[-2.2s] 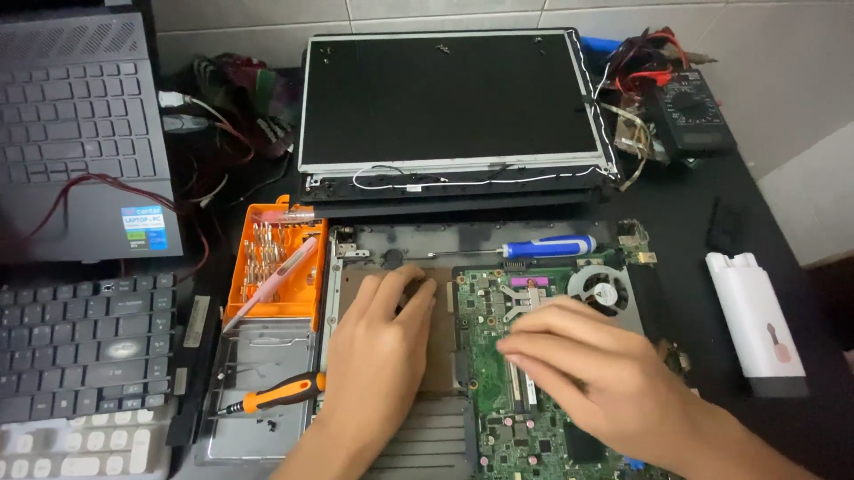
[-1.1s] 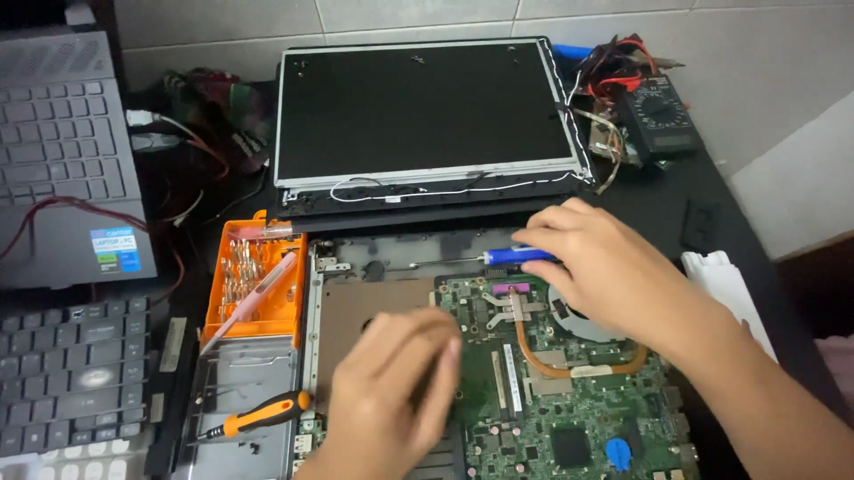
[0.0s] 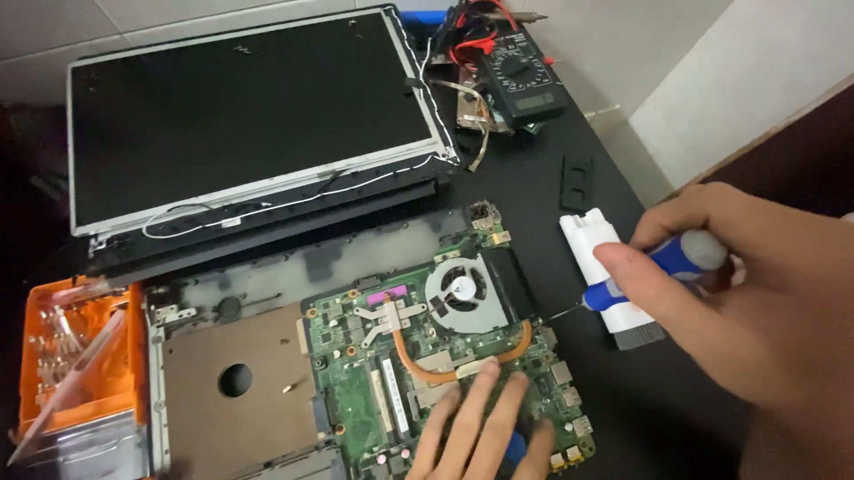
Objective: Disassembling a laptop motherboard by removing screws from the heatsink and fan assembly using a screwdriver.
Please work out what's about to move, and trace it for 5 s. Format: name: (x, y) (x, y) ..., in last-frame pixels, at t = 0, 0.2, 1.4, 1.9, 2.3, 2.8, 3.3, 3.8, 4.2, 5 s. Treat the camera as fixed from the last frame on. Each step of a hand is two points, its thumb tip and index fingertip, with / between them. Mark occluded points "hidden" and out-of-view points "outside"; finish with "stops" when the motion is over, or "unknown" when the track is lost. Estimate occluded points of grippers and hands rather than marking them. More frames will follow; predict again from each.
blue and grey screwdriver: (627, 284) (629, 286) (601, 318) (618, 311) (613, 309) (606, 328) (604, 322) (601, 307) (593, 335) (588, 331)
left hand: (560, 437)/(557, 428) (560, 436)/(553, 417) (557, 458)/(548, 422) (559, 461)/(547, 422) (555, 457)/(548, 425) (560, 462)/(547, 425) (554, 454)/(548, 425) stops
right hand: (611, 251)/(647, 261) (625, 237)/(654, 262) (630, 293)/(609, 293) (654, 286)/(654, 284) (605, 283)/(659, 282) (607, 324)/(607, 293) (610, 290)/(618, 291) (598, 259)/(631, 274) (612, 327)/(585, 293) (610, 307)/(564, 251)

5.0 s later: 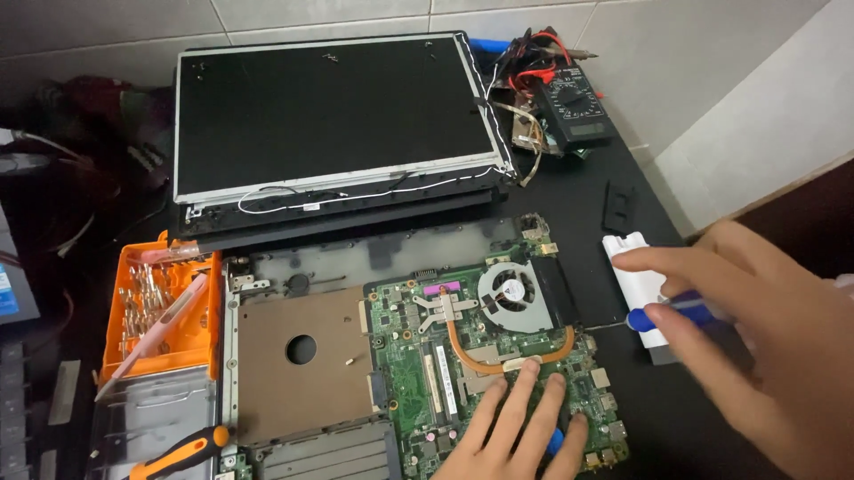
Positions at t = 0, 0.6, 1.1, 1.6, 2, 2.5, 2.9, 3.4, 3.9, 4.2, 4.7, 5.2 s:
blue and grey screwdriver: (649, 317) (634, 312) (652, 305) (648, 310) (659, 302) (647, 326) (649, 294) (653, 320) (661, 300) (653, 317) (663, 304) (653, 321)
right hand: (659, 307)/(618, 255) (630, 271)/(595, 202) (662, 249)/(651, 223) (680, 295)/(637, 255) (673, 249)/(695, 287) (667, 312)/(656, 311) (652, 253)/(678, 286) (647, 311)/(644, 293) (663, 260)/(662, 261) (663, 306)/(622, 263) (657, 271)/(674, 262) (658, 313)/(611, 279)

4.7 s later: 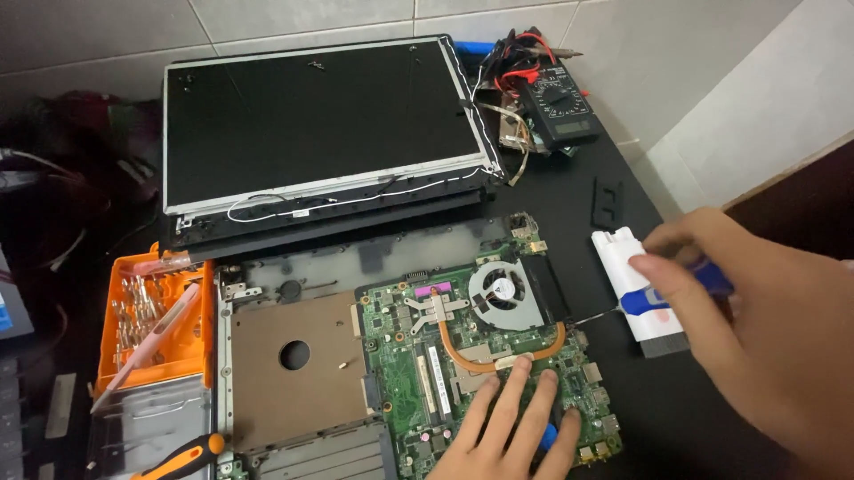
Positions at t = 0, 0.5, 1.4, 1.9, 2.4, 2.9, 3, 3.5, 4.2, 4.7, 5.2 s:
blue and grey screwdriver: (647, 299) (634, 317) (644, 297) (648, 305) (648, 304) (635, 290) (640, 280) (650, 264) (674, 267) (665, 272) (665, 272)
left hand: (585, 447)/(574, 415) (585, 451)/(576, 414) (586, 448)/(578, 414) (585, 450)/(577, 413) (586, 448)/(577, 414) (590, 456)/(582, 416) (602, 453)/(587, 412) (718, 287)/(694, 206) (706, 285)/(720, 244) (685, 286)/(723, 242) (693, 287)/(717, 254)
right hand: (640, 266)/(656, 257) (639, 308)/(594, 277) (663, 246)/(639, 241) (673, 272)/(661, 235) (659, 258)/(680, 271) (648, 283)/(652, 240) (639, 282)/(643, 238) (628, 287)/(606, 269) (596, 301)/(603, 313) (598, 305)/(619, 321) (599, 301)/(602, 320)

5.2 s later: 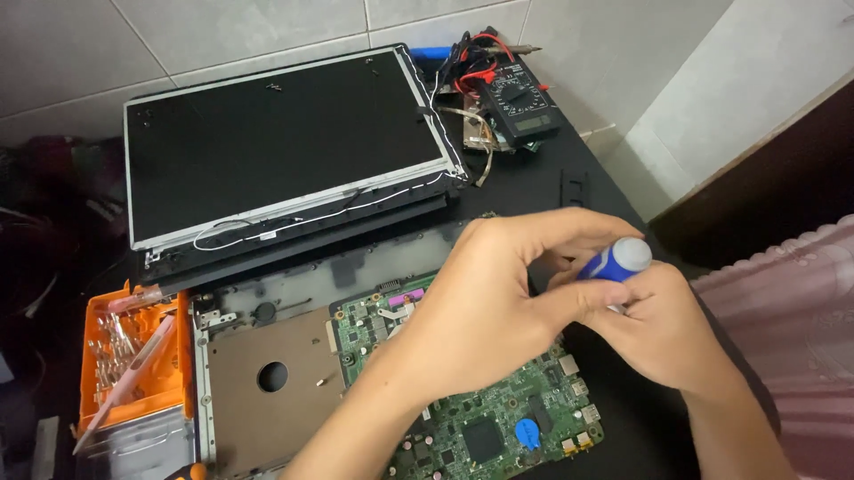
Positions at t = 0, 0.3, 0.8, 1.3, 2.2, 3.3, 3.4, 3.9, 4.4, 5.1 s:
blue and grey screwdriver: (598, 273) (601, 272) (590, 268) (587, 265) (567, 266) (573, 264) (574, 258) (565, 265) (566, 269) (573, 270)
left hand: (623, 286)/(644, 252) (627, 283)/(651, 236) (611, 281)/(633, 229) (588, 270)/(625, 218) (606, 293)/(599, 250) (606, 289)/(598, 259) (597, 283)/(608, 237) (604, 301)/(588, 255) (609, 298)/(594, 272) (600, 286)/(568, 298)
right hand: (563, 300)/(569, 318) (563, 295)/(556, 310) (561, 290)/(551, 316) (563, 297)/(573, 325) (551, 309)/(586, 325) (552, 313)/(566, 323) (549, 308)/(554, 315) (552, 311)/(573, 324) (551, 314)/(613, 326) (549, 316)/(551, 320)

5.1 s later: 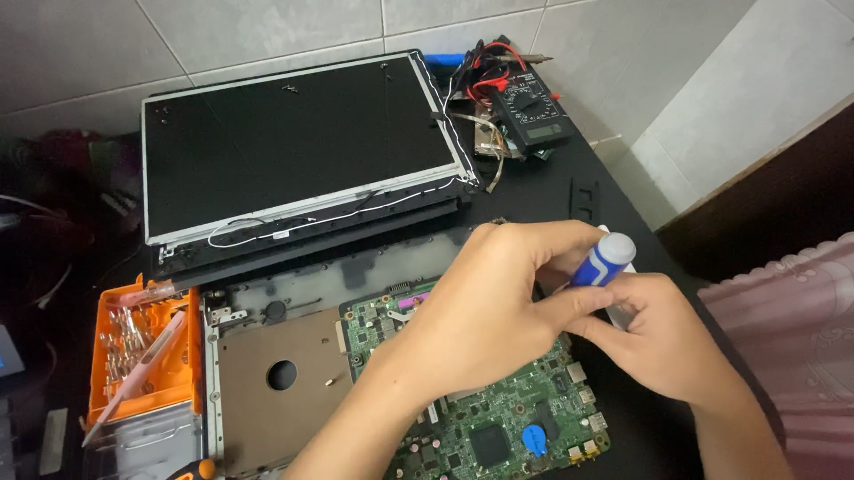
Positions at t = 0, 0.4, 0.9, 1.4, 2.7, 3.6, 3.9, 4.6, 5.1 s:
blue and grey screwdriver: (592, 273) (590, 264) (322, 219) (214, 288) (254, 332) (258, 331) (259, 334) (243, 332) (245, 336)
small brass screw standoff: (331, 381) (331, 381) (331, 381) (331, 381) (528, 302) (550, 324) (530, 319) (306, 346) (308, 343)
left hand: (618, 289)/(587, 301) (614, 283)/(587, 289) (369, 214)/(380, 201) (240, 274)/(252, 309) (290, 338)/(274, 337) (296, 336)/(279, 334) (297, 335)/(276, 342) (261, 335)/(271, 297) (264, 338)/(270, 300)
right hand: (560, 320)/(561, 324) (559, 320)/(553, 315) (525, 319)/(526, 321) (325, 403)/(327, 378) (532, 313)/(527, 311) (556, 333)/(549, 331) (536, 324)/(531, 333) (298, 350)/(301, 351) (298, 349)/(303, 351)

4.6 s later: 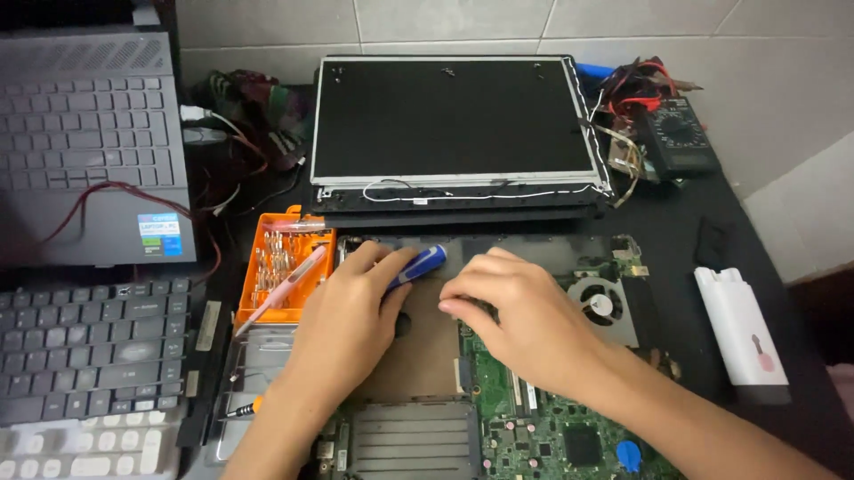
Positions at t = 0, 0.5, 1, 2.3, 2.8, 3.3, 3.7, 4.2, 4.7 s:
small brass screw standoff: (440, 304) (437, 303) (438, 305) (469, 296) (470, 295) (469, 293) (470, 293) (467, 286) hidden
left hand: (406, 284)/(417, 253) (403, 287)/(414, 255) (405, 288)/(410, 254) (467, 307)/(478, 291) (468, 305)/(481, 296) (464, 297)/(467, 308) (468, 301)/(477, 303) (453, 288)/(464, 299) (417, 262)/(425, 270)
right hand: (445, 304)/(441, 307) (439, 304)/(438, 308) (439, 305)/(438, 311) (477, 289)/(467, 295) (476, 291)/(471, 295) (473, 290)/(468, 292) (473, 291)/(467, 288) (476, 287)/(468, 291) (437, 352)/(436, 354)

